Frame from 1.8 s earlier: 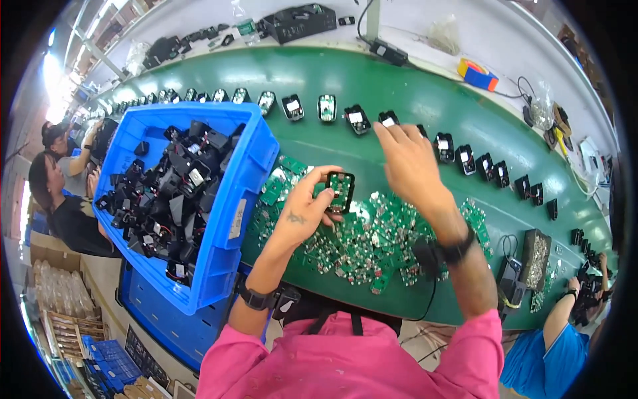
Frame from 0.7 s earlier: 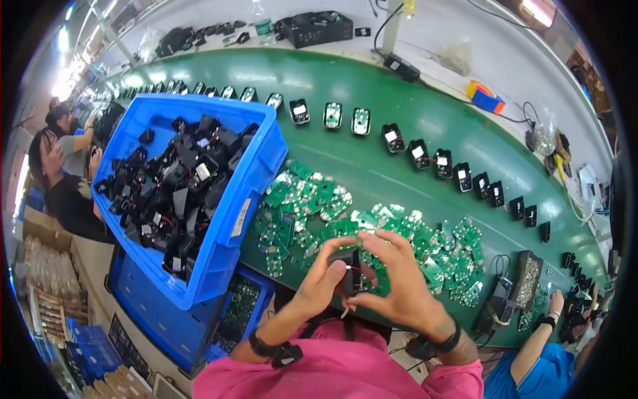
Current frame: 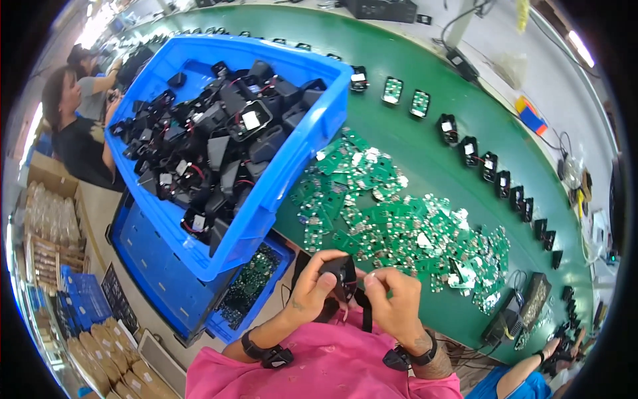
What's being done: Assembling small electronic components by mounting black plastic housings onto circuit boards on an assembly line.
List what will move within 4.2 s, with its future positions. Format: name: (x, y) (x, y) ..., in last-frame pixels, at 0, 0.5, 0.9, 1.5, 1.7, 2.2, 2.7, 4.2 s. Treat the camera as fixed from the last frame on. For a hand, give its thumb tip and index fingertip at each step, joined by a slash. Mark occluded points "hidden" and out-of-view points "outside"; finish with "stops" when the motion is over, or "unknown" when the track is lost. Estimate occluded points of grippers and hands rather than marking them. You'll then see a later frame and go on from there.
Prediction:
black plastic housing: (339, 275) (330, 256) (366, 258) (381, 237) (406, 241) (410, 245) (404, 239) (407, 245)
green circuit board: hidden hidden hidden (457, 236) (440, 249) (419, 255) (405, 250) (404, 257)
left hand: (331, 275)/(341, 255) (327, 249)/(333, 241) (361, 257)/(370, 240) (388, 247)/(379, 225) (412, 256)/(398, 225) (418, 249)/(411, 222) (403, 269)/(403, 218) (387, 270)/(403, 223)
right hand: (364, 281)/(368, 279) (362, 223)/(372, 211) (388, 238)/(389, 235) (445, 233)/(437, 243) (434, 242)/(426, 255) (438, 246)/(425, 254) (429, 241)/(419, 253) (406, 269)/(409, 267)

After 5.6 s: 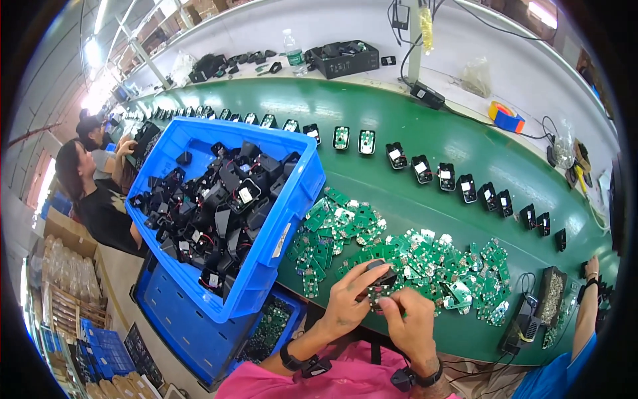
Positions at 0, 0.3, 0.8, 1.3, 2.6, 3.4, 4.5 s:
black plastic housing: (381, 276) (400, 277) (410, 273) (406, 274) (402, 259) (378, 149) (348, 157)
black plastic housing: (397, 156) (397, 156) (397, 156) (397, 156) (397, 156) (404, 129) (317, 280)
green circuit board: (379, 289) (399, 281) (410, 276) (405, 279) (401, 260) (378, 149) (348, 156)
left hand: (376, 292)/(388, 265) (381, 287)/(383, 259) (381, 291)/(387, 256) (380, 289)/(385, 256) (384, 265)/(388, 243) (372, 152)/(373, 140) (327, 275)/(326, 265)
right hand: (385, 298)/(391, 304) (393, 294)/(396, 302) (402, 287)/(402, 297) (396, 294)/(398, 303) (397, 262)/(400, 244) (405, 150)/(405, 113) (374, 226)/(366, 208)

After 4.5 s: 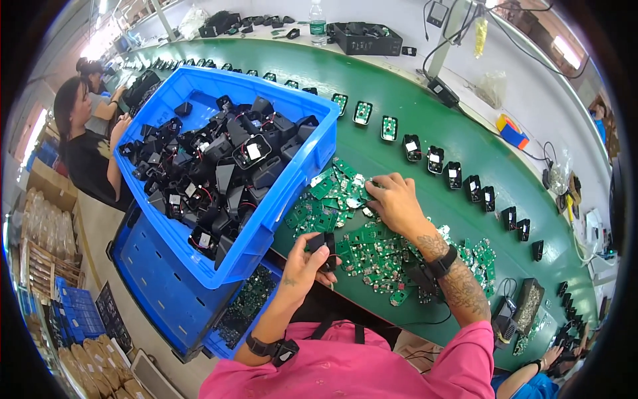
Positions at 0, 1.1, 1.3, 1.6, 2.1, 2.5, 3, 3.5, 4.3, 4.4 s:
black plastic housing: (322, 250) (380, 245) (382, 245) (373, 244) (366, 253) (384, 250) (384, 247) (377, 256) (383, 265) (384, 266)
green circuit board: hidden (407, 264) (407, 263) (413, 263) (400, 258) (414, 266) (403, 266) (378, 265) (383, 274) (383, 275)
left hand: (326, 247)/(323, 237) (389, 262)/(380, 223) (391, 262)/(382, 223) (383, 260)/(374, 225) (377, 268)/(366, 238) (393, 267)/(381, 228) (396, 265)/(382, 230) (376, 273)/(379, 240) (386, 281)/(382, 247) (387, 281)/(383, 248)
right hand: (374, 205)/(370, 185) (403, 265)/(388, 262) (401, 265)/(388, 267) (412, 266)/(400, 256) (415, 257)/(408, 254) (410, 267)/(400, 260) (395, 268)/(384, 259) (392, 265)/(394, 262) (391, 271)/(389, 268) (392, 271)/(390, 268)

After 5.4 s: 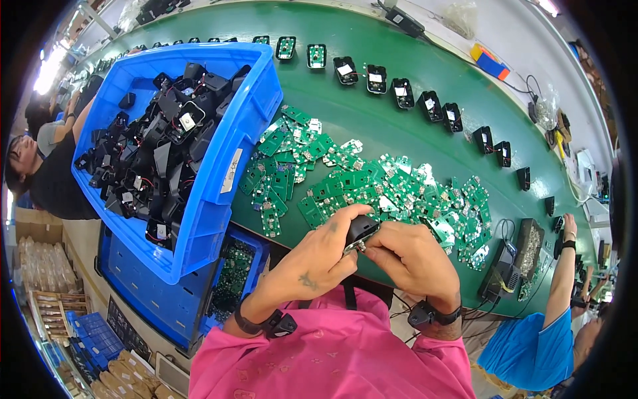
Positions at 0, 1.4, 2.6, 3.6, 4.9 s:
black plastic housing: (362, 229) (372, 235) (394, 255) (428, 210) (352, 57)
black plastic housing: (376, 79) (376, 79) (376, 79) (376, 79) (309, 166)
green circuit board: (361, 241) (368, 245) (393, 254) (428, 210) (351, 57)
left hand: (350, 254)/(361, 207) (349, 244)/(347, 203) (360, 242)/(369, 214) (374, 221)/(384, 198) (340, 194)/(309, 149)
right hand: (372, 254)/(374, 248) (345, 246)/(352, 239) (379, 238)/(383, 243) (389, 217)/(393, 191) (359, 88)/(366, 55)

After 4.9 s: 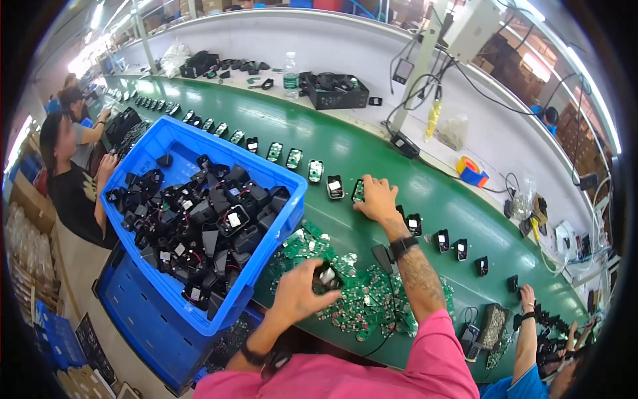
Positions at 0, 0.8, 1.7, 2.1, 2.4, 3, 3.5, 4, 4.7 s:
black plastic housing: (360, 191) (339, 187) stops
black plastic housing: (327, 278) (313, 308) (312, 302) (320, 292) (320, 295) (326, 281) (323, 288) (327, 288) (339, 297)
green circuit board: (359, 191) (339, 186) stops
green circuit board: hidden hidden (342, 246) (340, 270) (338, 274) (326, 291) (325, 295) (330, 296) (343, 305)
left hand: (339, 291)/(321, 258) (320, 327)/(308, 294) (317, 299)/(323, 296) (330, 289)/(331, 288) (329, 288)/(329, 290) (331, 305)/(325, 269) (324, 301)/(324, 275) (324, 305)/(324, 273) (334, 321)/(340, 287)
right hand: (361, 208)/(370, 180) (334, 307)/(335, 304) (346, 253)/(347, 245) (348, 278)/(350, 269) (347, 283)/(351, 277) (346, 299)/(337, 291) (331, 294)/(329, 292) (343, 304)/(345, 303) (350, 317)/(351, 317)

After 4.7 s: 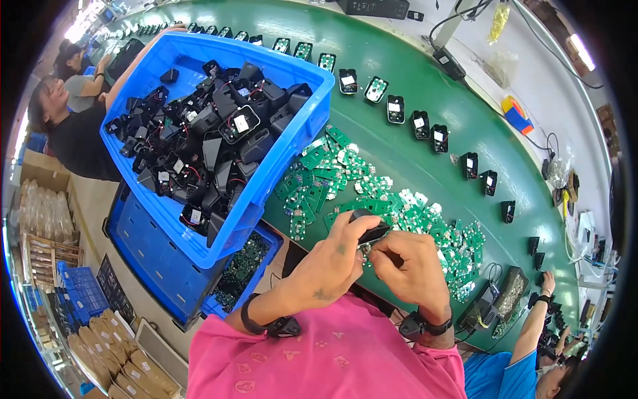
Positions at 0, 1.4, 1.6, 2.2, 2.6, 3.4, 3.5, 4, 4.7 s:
black plastic housing: (369, 227) (369, 220) (373, 231) (377, 221) (426, 198) (410, 111) stops
black plastic housing: (421, 125) (421, 125) (421, 125) (421, 125) (421, 125) (362, 208) (342, 218) (331, 236) (339, 240)
green circuit board: (372, 239) (373, 231) (375, 234) (378, 222) (429, 197) (408, 111) stops
left hand: (358, 258)/(371, 214) (356, 229)/(370, 204) (361, 243)/(373, 206) (367, 222)/(373, 202) (421, 195)/(422, 171) (359, 233)/(343, 179) (344, 245)/(320, 186) (337, 267)/(325, 212) (344, 245)/(356, 241)
right hand: (378, 256)/(379, 255) (379, 234)/(380, 243) (381, 231)/(385, 242) (384, 219)/(386, 199) (418, 220)/(438, 182) (407, 128)/(415, 98) (404, 132)/(412, 103) (374, 226)/(376, 221) (370, 226)/(378, 220)

